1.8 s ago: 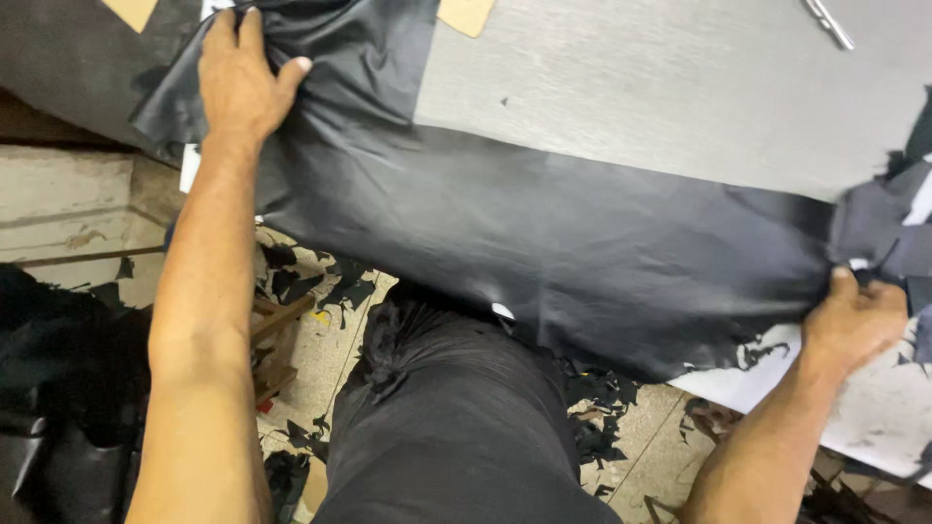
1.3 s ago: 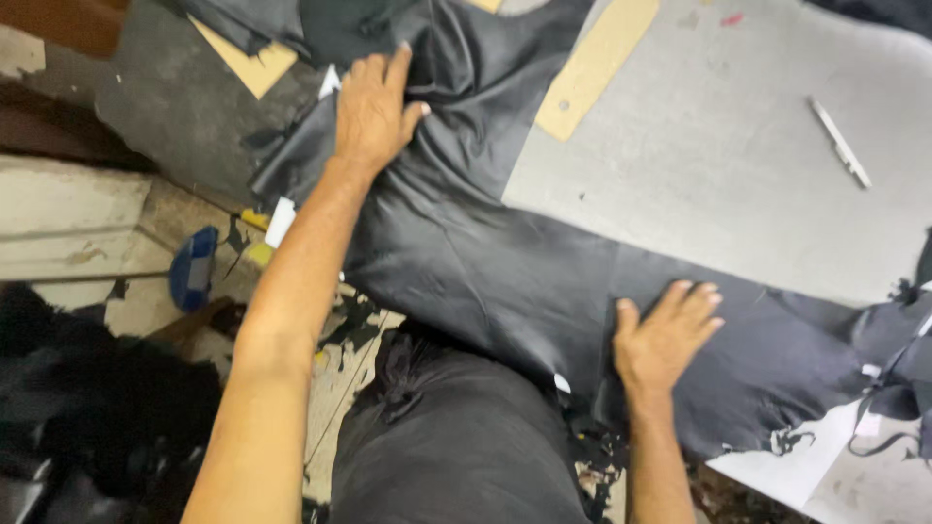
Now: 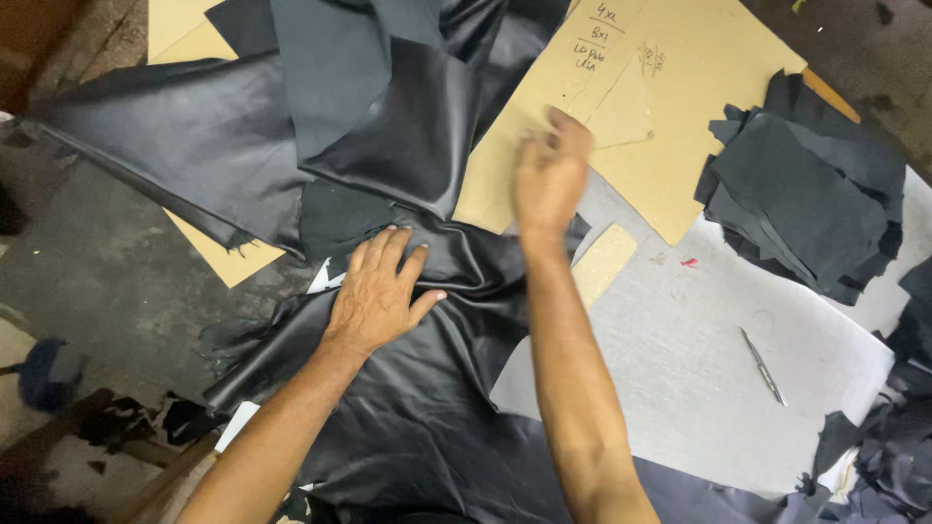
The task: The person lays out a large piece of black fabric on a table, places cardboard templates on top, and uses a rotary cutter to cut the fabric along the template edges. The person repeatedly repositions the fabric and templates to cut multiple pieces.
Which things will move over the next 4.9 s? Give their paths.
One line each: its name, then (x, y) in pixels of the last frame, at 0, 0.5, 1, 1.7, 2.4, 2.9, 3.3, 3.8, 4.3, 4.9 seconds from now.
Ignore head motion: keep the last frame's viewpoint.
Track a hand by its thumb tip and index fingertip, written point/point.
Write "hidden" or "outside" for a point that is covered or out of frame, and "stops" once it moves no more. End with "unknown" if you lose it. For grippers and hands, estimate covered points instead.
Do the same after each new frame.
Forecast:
large black leather sheet: (459, 451) (462, 444) (459, 421) (453, 347) (392, 317) (392, 317) (397, 421) (427, 456) (380, 462) (451, 410)
long curved cardboard template: (561, 95) (685, 200) outside (552, 520) (481, 449) (570, 478) (574, 495) (574, 495) (574, 495) (497, 500)
left hand: (442, 294)/(421, 246) (437, 280)/(428, 232) (438, 266)/(428, 258) (334, 414)/(320, 343) (322, 359)/(305, 342) (399, 401)/(351, 338) (283, 343)/(248, 323) (274, 352)/(260, 357) (299, 369)/(273, 347) (339, 395)/(310, 379)
right hand: (516, 136)/(541, 114) (760, 170)/(764, 174) outside (465, 471)/(469, 459) outside/(621, 518) (682, 522)/(714, 509) outside outside outside (731, 504)/(739, 514)

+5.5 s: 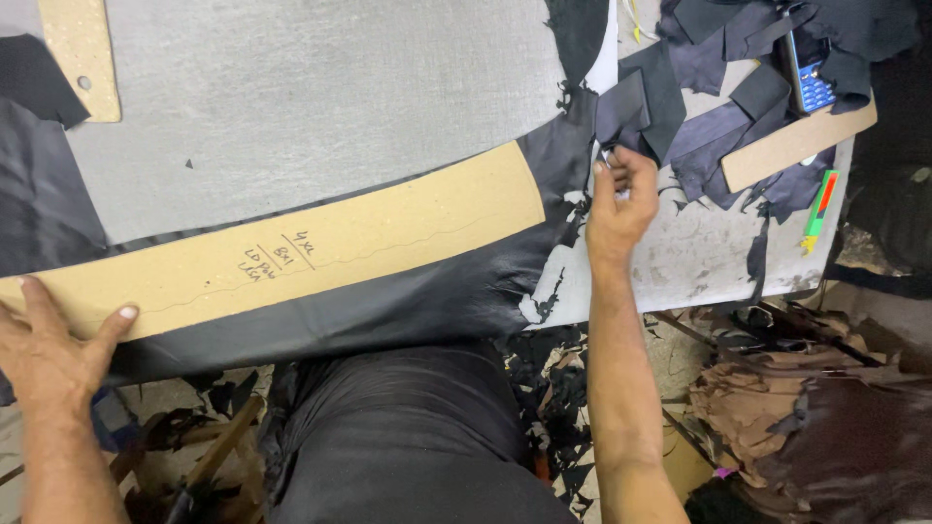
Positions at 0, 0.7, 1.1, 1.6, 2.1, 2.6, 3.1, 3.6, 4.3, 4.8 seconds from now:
large black leather sheet: (197, 346) (222, 341) (222, 341) (215, 350) (207, 353) (175, 350) stops
long curved cardboard template: (219, 280) (272, 255) (330, 246) (376, 232) (372, 240) (304, 250) (258, 260) (257, 266) (255, 256) (255, 256)
slim silver cutting knife: outside outside outside outside outside outside outside outside outside (249, 60)
right hand: (595, 168)/(608, 157) (491, 228)/(512, 192) (517, 223)/(550, 190) (503, 236)/(545, 177) (486, 251)/(537, 183) (487, 244)/(526, 187) (551, 224)/(559, 201) (576, 228)/(584, 211) outside (365, 64)/(354, 43)

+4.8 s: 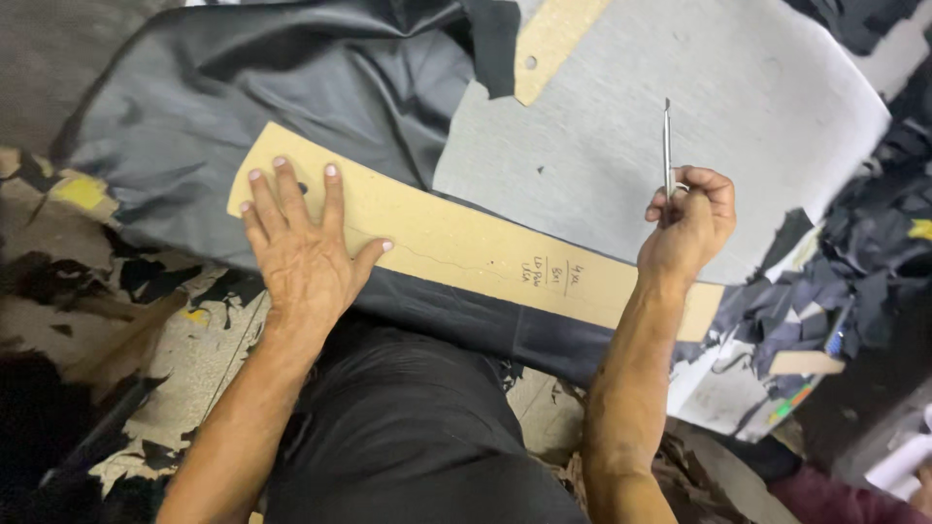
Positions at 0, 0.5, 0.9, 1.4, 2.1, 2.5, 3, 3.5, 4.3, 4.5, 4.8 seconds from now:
large black leather sheet: (430, 301) (430, 301) (430, 301) (399, 114) (370, 289) stops
slim silver cutting knife: (668, 157) (446, 176) (319, 85) outside (352, 90) (296, 154) (335, 106) (355, 108) (521, 220) (512, 224) (664, 278)
left hand: (390, 242)/(331, 166) (396, 235)/(346, 158) (418, 238)/(368, 159) (417, 237)/(369, 158) (420, 235)/(368, 154) (426, 233)/(372, 158) (423, 238)/(370, 159) (407, 237)/(324, 147) (458, 253)/(456, 205) (509, 297)/(515, 243) (505, 294)/(513, 239)
right hand: (686, 189)/(690, 171) (447, 186)/(441, 156) (348, 85)/(311, 65) (409, 3)/outside (369, 83)/(329, 68) (308, 158)/(266, 148) (358, 106)/(302, 97) (386, 120)/(344, 97) (550, 254)/(534, 222) (548, 262)/(539, 231) (688, 304)/(678, 276)

